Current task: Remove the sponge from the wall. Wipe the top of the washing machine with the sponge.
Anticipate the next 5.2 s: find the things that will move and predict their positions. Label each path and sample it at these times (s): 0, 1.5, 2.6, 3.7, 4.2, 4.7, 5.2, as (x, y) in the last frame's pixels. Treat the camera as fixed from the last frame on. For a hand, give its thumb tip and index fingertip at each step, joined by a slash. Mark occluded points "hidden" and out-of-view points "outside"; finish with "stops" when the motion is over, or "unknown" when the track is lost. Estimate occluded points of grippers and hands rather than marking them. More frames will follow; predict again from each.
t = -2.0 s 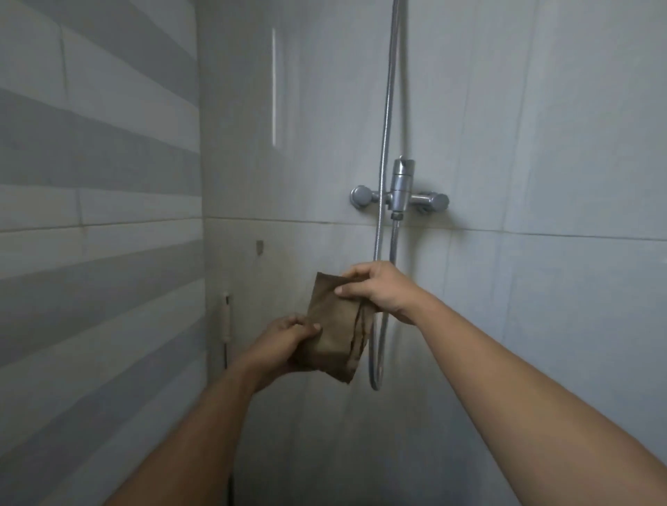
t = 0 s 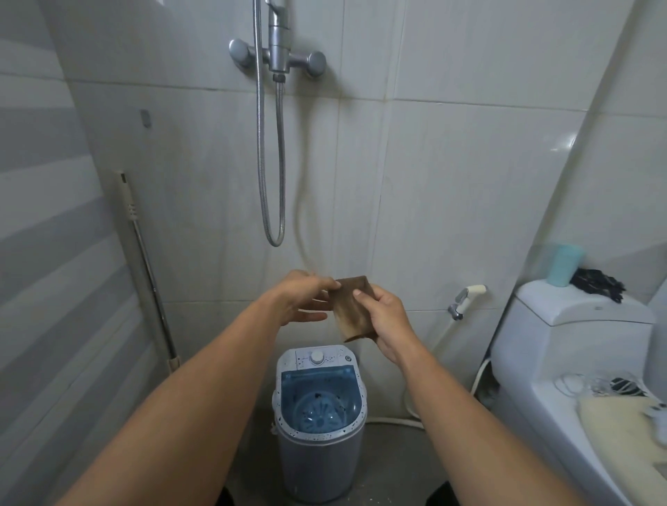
brown sponge cloth: (352, 308) (287, 345) (285, 356) (279, 355) (281, 353) (291, 368) (294, 350)
left hand: (339, 286)/(331, 290) (264, 397)/(266, 405) (273, 394)/(279, 396) (273, 398)/(277, 405) stops
right hand: (353, 292)/(348, 286) (284, 345)/(288, 341) (285, 362)/(288, 354) (278, 359)/(280, 356) (282, 358)/(282, 354) (299, 378)/(296, 368) (298, 355)/(296, 351)

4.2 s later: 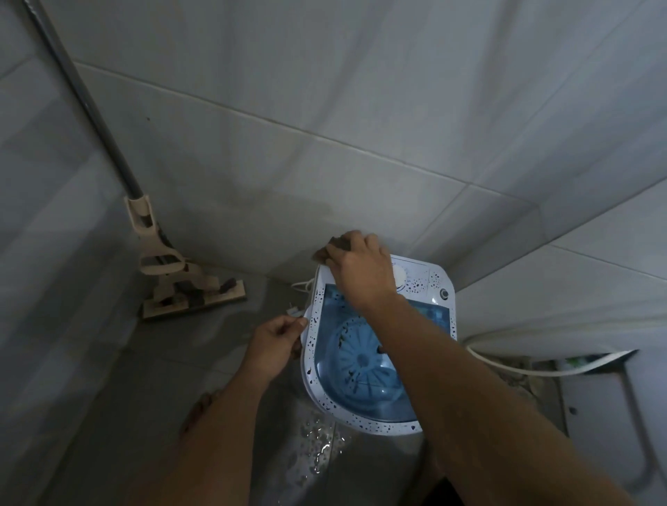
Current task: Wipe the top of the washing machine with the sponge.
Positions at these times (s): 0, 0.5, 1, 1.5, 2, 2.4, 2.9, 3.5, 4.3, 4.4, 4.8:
brown sponge cloth: (331, 249) (344, 282) (357, 252) (360, 252) (363, 289) (359, 249) (388, 294) (416, 294) (417, 292) (428, 277) (432, 293)
right hand: (332, 260)/(333, 249) (353, 304)/(352, 284) (363, 265)/(359, 253) (373, 269)/(366, 252) (370, 308)/(371, 289) (364, 263)/(363, 252) (391, 309)/(391, 291) (416, 313)/(415, 296) (426, 313)/(425, 293) (436, 293)/(432, 275) (434, 308)/(433, 296)

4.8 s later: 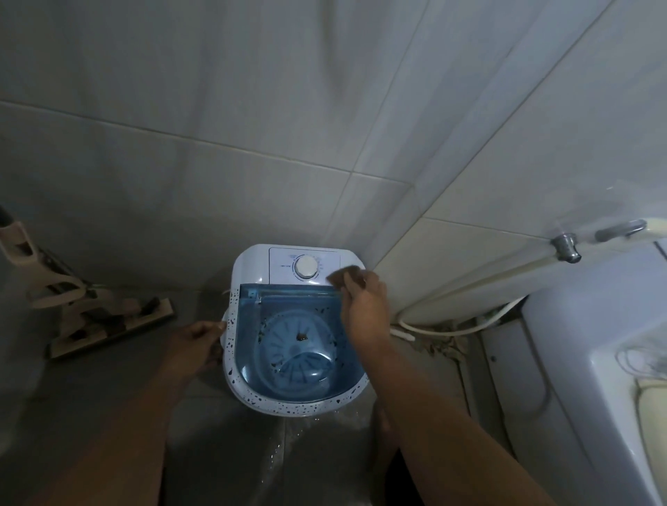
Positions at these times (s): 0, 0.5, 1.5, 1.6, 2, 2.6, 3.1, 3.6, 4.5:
brown sponge cloth: (344, 276) (343, 247) (331, 273) (347, 254) (330, 279) (353, 265) (356, 262) (363, 281) (365, 307)
right hand: (347, 289)/(346, 279) (351, 257)/(349, 249) (338, 289)/(328, 274) (352, 267)/(347, 256) (336, 302)/(329, 281) (359, 275)/(356, 266) (358, 270)/(360, 264) (366, 294)/(368, 280) (366, 314)/(368, 300)

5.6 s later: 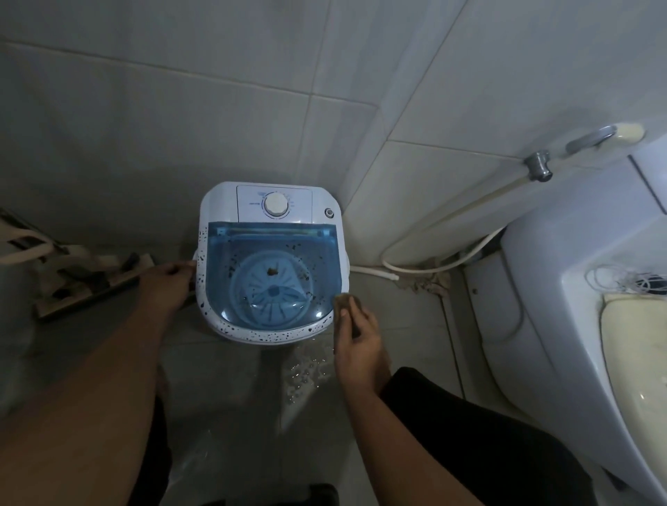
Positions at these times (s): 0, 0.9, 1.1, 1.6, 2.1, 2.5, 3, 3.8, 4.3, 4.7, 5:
brown sponge cloth: (344, 308) (327, 317) (310, 321) (276, 332) (290, 329) (240, 331) (202, 318) (201, 307) (192, 205) (201, 258) (201, 210)
right hand: (344, 312)/(349, 298) (325, 329)/(332, 315) (309, 334)/(310, 317) (278, 346)/(276, 328) (298, 346)/(289, 326) (248, 345)/(239, 328) (211, 332)/(201, 316) (204, 322)/(200, 306) (202, 209)/(197, 204) (212, 263)/(200, 255) (213, 218)/(201, 205)

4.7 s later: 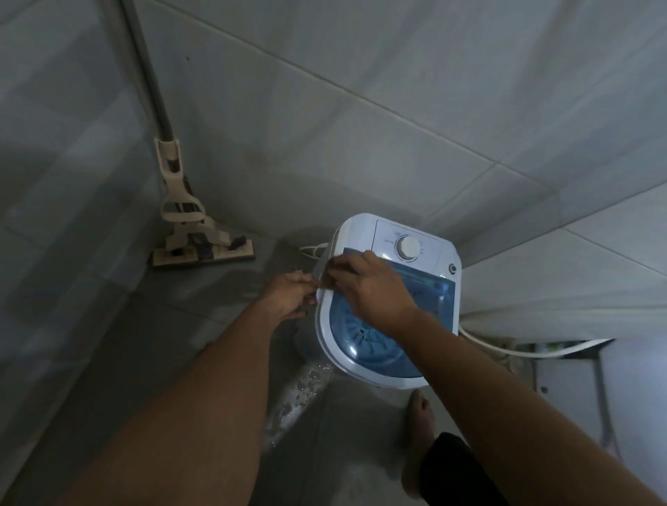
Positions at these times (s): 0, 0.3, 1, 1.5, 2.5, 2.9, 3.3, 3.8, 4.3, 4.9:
brown sponge cloth: (331, 274) (344, 230) (350, 233) (369, 265) (352, 243) (369, 240) (353, 358) (358, 359) (394, 340) (386, 386)
right hand: (341, 283)/(331, 271) (353, 241)/(344, 225) (358, 245)/(351, 235) (375, 274)/(368, 264) (359, 250)/(348, 240) (378, 245)/(366, 237) (362, 365)/(346, 355) (366, 367)/(351, 354) (401, 351)/(388, 341) (396, 397)/(387, 379)

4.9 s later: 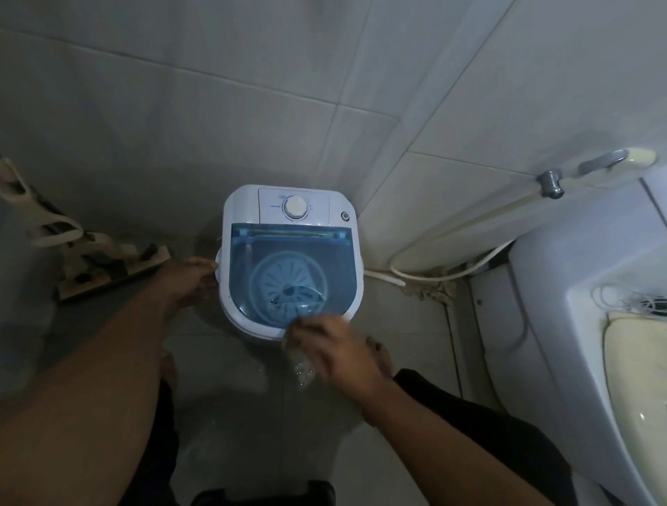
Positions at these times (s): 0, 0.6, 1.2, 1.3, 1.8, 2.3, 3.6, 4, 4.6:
brown sponge cloth: (294, 336) (294, 297) (291, 265) (274, 289) (269, 296) (302, 290) (342, 236) (211, 314) (233, 328)
right hand: (304, 343)/(294, 330) (298, 307)/(291, 298) (295, 281)/(286, 271) (284, 303)/(272, 291) (284, 316)/(270, 298) (320, 302)/(303, 291) (343, 239)/(341, 231) (221, 321)/(208, 314) (239, 329)/(232, 330)

